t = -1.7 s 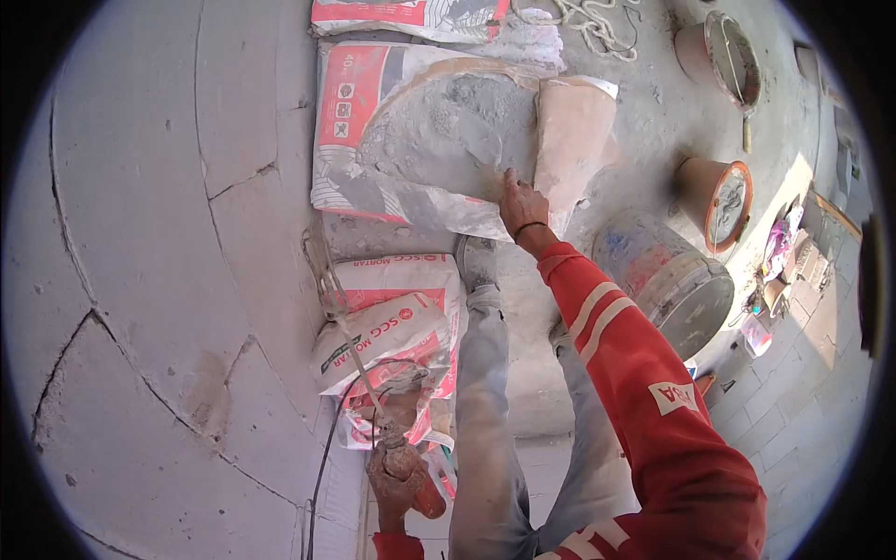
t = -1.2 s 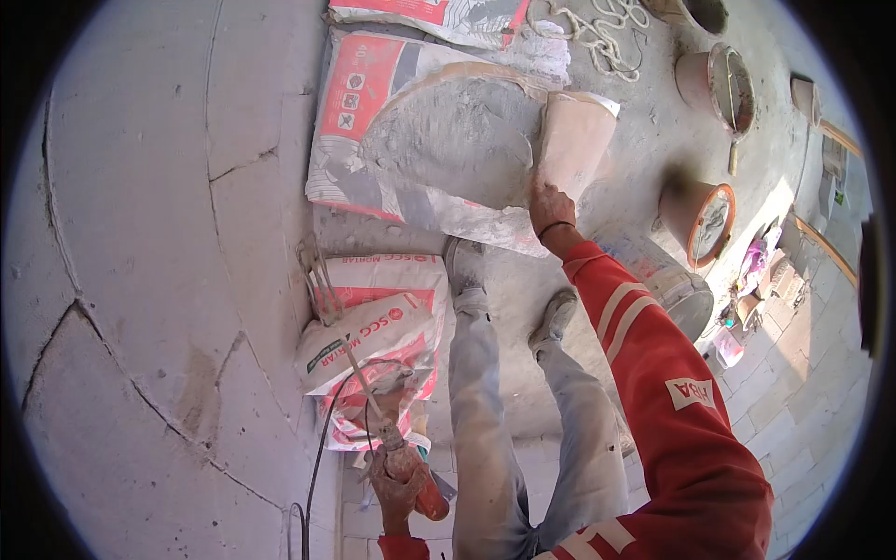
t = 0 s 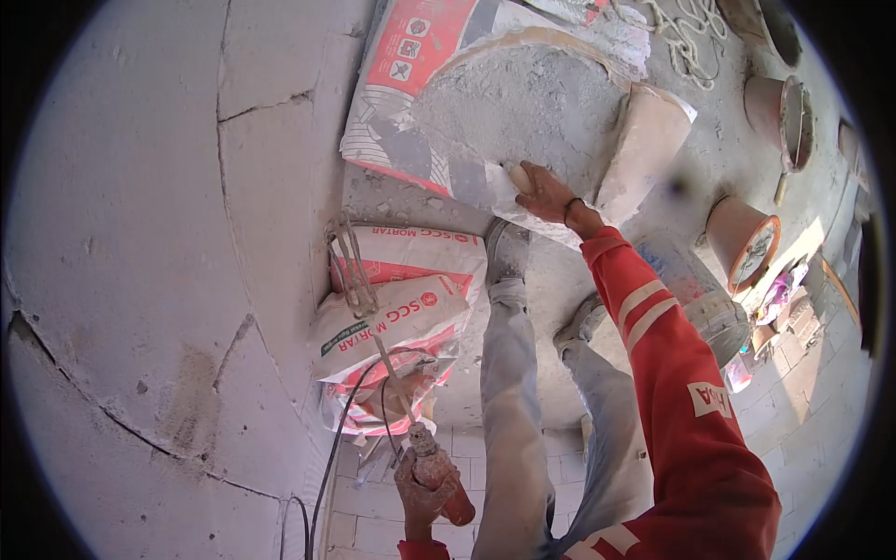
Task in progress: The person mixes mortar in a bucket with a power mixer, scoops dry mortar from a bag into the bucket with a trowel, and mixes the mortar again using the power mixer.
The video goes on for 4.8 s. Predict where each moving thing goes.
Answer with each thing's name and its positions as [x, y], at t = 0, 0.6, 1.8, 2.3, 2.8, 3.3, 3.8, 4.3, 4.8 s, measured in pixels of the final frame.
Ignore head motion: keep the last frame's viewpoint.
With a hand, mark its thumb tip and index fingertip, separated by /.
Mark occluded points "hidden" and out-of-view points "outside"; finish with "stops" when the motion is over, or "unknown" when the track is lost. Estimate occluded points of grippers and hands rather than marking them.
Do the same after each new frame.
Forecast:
steel trowel with wooden handle: [497, 160] [486, 148] [705, 390] [705, 348] [650, 260] [556, 116] [565, 123] [514, 150] [495, 150]
red power mixer with paddle: [410, 417] [404, 413] [462, 456] [489, 456] [456, 457] [414, 420] [410, 414] [423, 408] [425, 418]
left hand: [458, 475]/[440, 458] [454, 472]/[432, 454] [472, 495]/[463, 471] [500, 497]/[485, 473] [489, 501]/[471, 481] [456, 476]/[431, 452] [453, 467]/[432, 452] [466, 467]/[444, 453] [472, 471]/[452, 454]
right hand: [518, 198]/[518, 168] [522, 191]/[520, 166] [682, 445]/[692, 425] [689, 384]/[698, 371] [650, 341]/[665, 316] [595, 153]/[591, 143] [585, 169]/[586, 153] [545, 178]/[539, 163] [530, 189]/[528, 165]

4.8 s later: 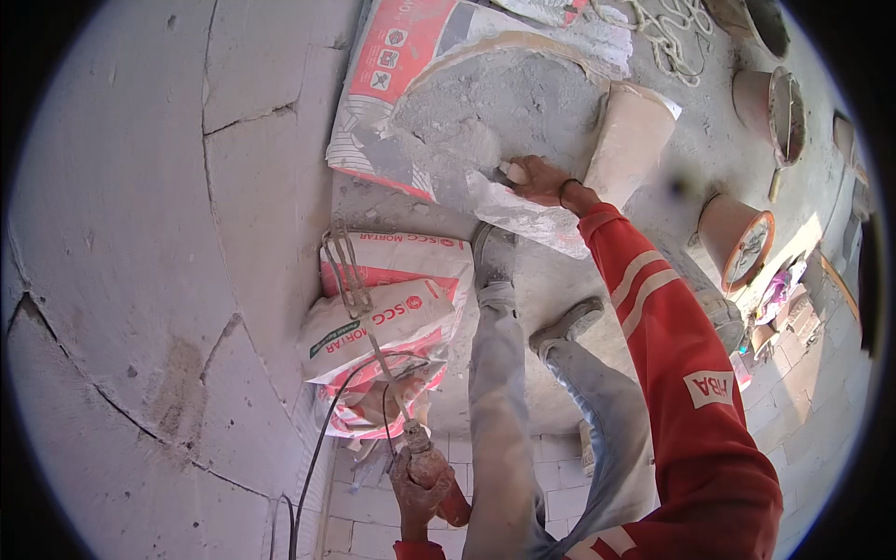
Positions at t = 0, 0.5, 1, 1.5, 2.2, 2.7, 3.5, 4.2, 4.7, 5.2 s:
steel trowel with wooden handle: [476, 154] [568, 194] [698, 390] [705, 364] [555, 98] [541, 166] [522, 188] [497, 173] [487, 155] [579, 216]
red power mixer with paddle: [406, 417] [415, 431] [455, 439] [490, 453] [413, 419] [412, 414] [411, 406] [414, 405] [407, 412] [406, 427]
left hand: [453, 471]/[433, 454] [452, 489]/[434, 465] [469, 488]/[451, 452] [500, 496]/[483, 466] [450, 477]/[425, 455] [451, 467]/[429, 448] [450, 452]/[430, 438] [455, 458]/[430, 442] [450, 461]/[430, 447] [443, 479]/[415, 453]
right hand: [510, 191]/[509, 168] [608, 260]/[603, 223] [676, 441]/[686, 424] [690, 398]/[694, 387] [580, 147]/[580, 124] [577, 212]/[572, 190] [548, 212]/[542, 185] [520, 198]/[508, 173] [522, 186]/[520, 164] [614, 277]/[611, 245]

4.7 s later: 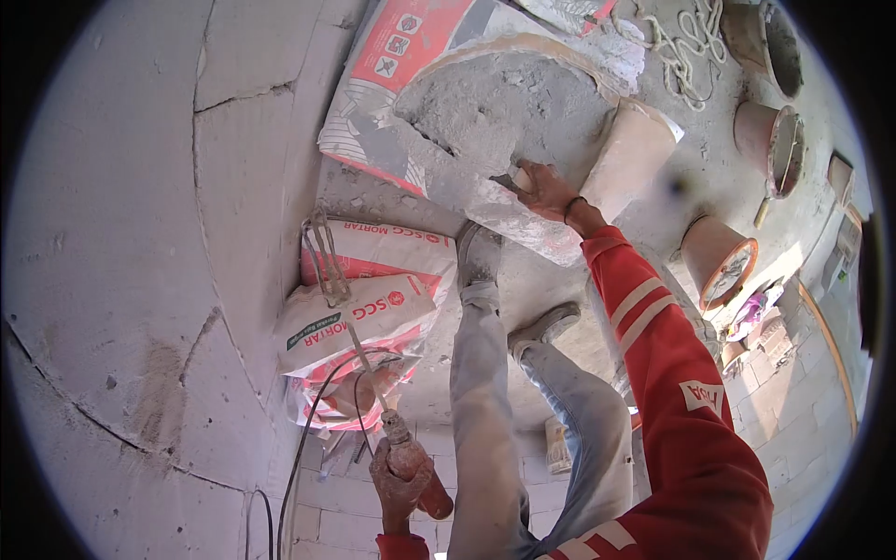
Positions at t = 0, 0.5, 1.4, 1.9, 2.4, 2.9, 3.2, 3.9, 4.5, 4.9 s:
steel trowel with wooden handle: [484, 155] [576, 231] [673, 353] [650, 331] [524, 105] [523, 111] [501, 143] [476, 159] [612, 269] [665, 406]
red power mixer with paddle: [386, 412] [387, 428] [443, 444] [420, 441] [388, 408] [386, 397] [392, 395] [394, 400] [395, 426] [446, 438]
left hand: [429, 462]/[409, 448] [421, 479]/[394, 453] [460, 485]/[437, 454] [451, 483]/[421, 460] [427, 460]/[405, 442] [428, 452]/[406, 433] [434, 446]/[413, 429] [437, 453]/[417, 438] [422, 472]/[411, 457] [453, 479]/[439, 454]
right hand: [517, 190]/[516, 168] [602, 293]/[602, 261] [657, 380]/[660, 372] [636, 400]/[652, 377] [534, 158]/[535, 132] [529, 167]/[534, 142] [519, 180]/[516, 150] [506, 192]/[494, 161] [628, 334]/[629, 299] [646, 450]/[655, 432]

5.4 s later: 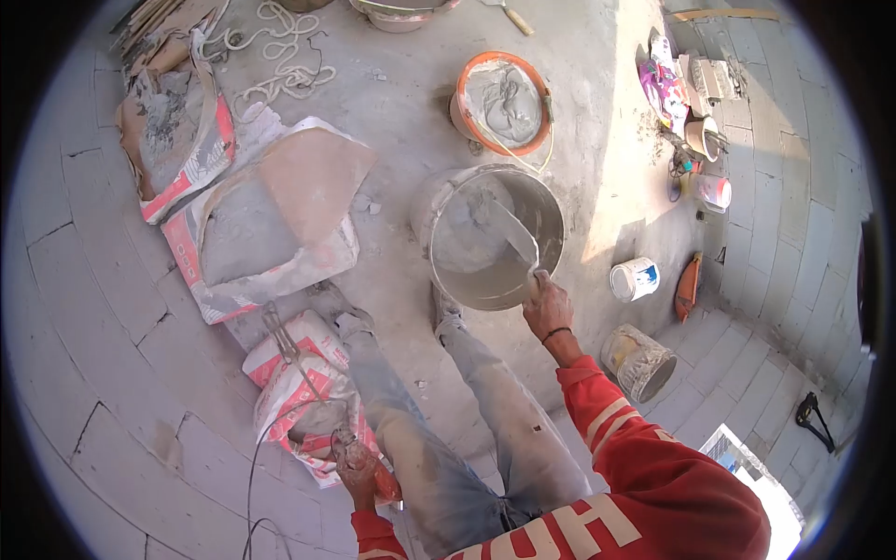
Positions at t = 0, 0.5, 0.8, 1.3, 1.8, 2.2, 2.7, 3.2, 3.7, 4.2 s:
steel trowel with wooden handle: [518, 239] [269, 224] [255, 230] [274, 255] [274, 260] [267, 264] [258, 255] [464, 281] [477, 220] [338, 262]
red power mixer with paddle: [335, 426] [313, 429] [298, 425] [298, 421] [295, 416] [287, 422] [280, 429] [323, 433] [339, 433] [321, 430]
left hand: [370, 456]/[351, 444] [345, 457]/[329, 451] [325, 446]/[312, 442] [321, 440]/[313, 436] [312, 432]/[312, 432] [306, 439]/[303, 438] [312, 453]/[294, 440] [354, 465]/[333, 449] [369, 461]/[348, 444] [356, 457]/[338, 449]
right hand: [532, 297]/[537, 277] [305, 248]/[302, 231] [277, 237]/[273, 229] [292, 253]/[288, 249] [287, 260]/[279, 254] [280, 264]/[271, 254] [290, 255]/[278, 243] [504, 336]/[503, 311] [481, 272]/[486, 257] [376, 322]/[377, 302]

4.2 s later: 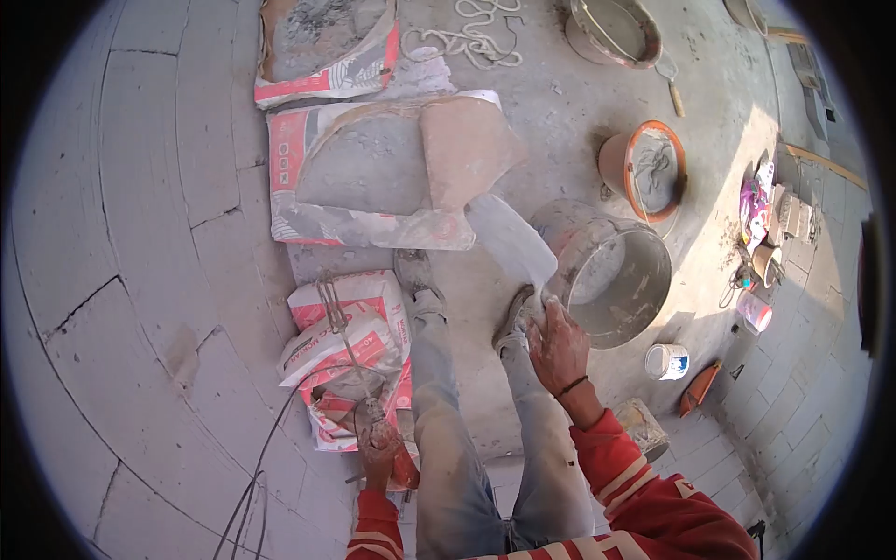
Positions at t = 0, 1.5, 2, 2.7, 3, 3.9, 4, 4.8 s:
steel trowel with wooden handle: [519, 251] [362, 190] [453, 221] [631, 271] [646, 301] [381, 184] [384, 190] [374, 207]
red power mixer with paddle: [368, 399] [333, 380] [352, 397] [390, 411] [381, 410] [345, 381] [348, 381] [337, 378]
left hand: [398, 439]/[377, 424] [361, 413]/[348, 405] [377, 438]/[363, 420] [409, 450]/[394, 430] [405, 449]/[390, 433] [371, 411]/[362, 406] [376, 414]/[365, 407] [364, 408]/[353, 402]
right hand: [535, 323]/[544, 305] [399, 200]/[389, 181] [508, 262]/[493, 229] [621, 301]/[630, 294] [631, 359]/[641, 345] [407, 184]/[402, 180] [409, 190]/[405, 187] [401, 213]/[388, 206]

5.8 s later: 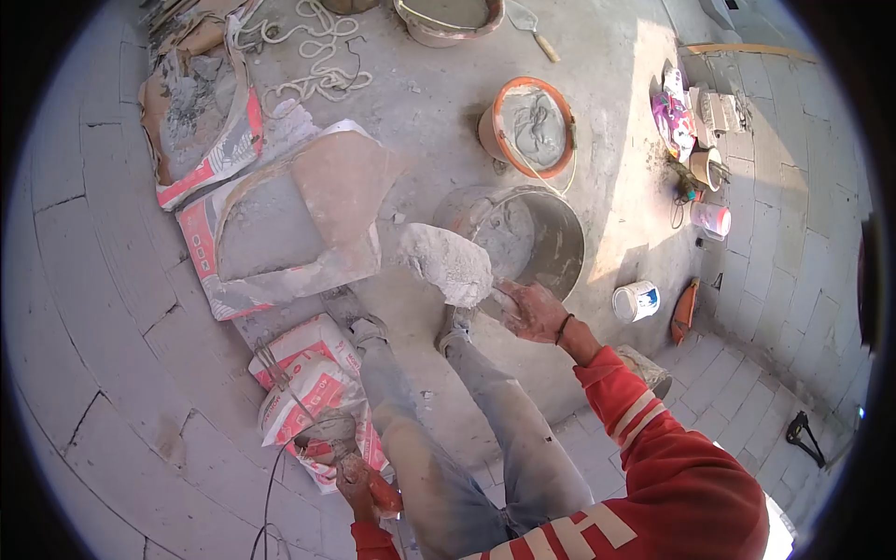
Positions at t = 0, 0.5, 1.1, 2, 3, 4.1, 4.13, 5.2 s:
steel trowel with wooden handle: [459, 272] [527, 241] [305, 239] [284, 264] [489, 277] [382, 261] [359, 264] hidden
red power mixer with paddle: [336, 442] [352, 440] [325, 437] [309, 425] [349, 441] [359, 447] [356, 448] [558, 287]
left hand: [365, 471]/[350, 457] [381, 468]/[365, 458] [359, 463]/[342, 456] [332, 446]/[330, 445] [381, 467]/[366, 455] [390, 474]/[376, 465] [387, 475]/[373, 465] [564, 304]/[566, 309]
right hand: [509, 318]/[497, 288] [527, 285]/[531, 273] [339, 269]/[344, 253] [296, 263]/[286, 255] [522, 343]/[522, 313] [416, 324]/[419, 296] [392, 320]/[394, 293] [572, 382]/[579, 368]

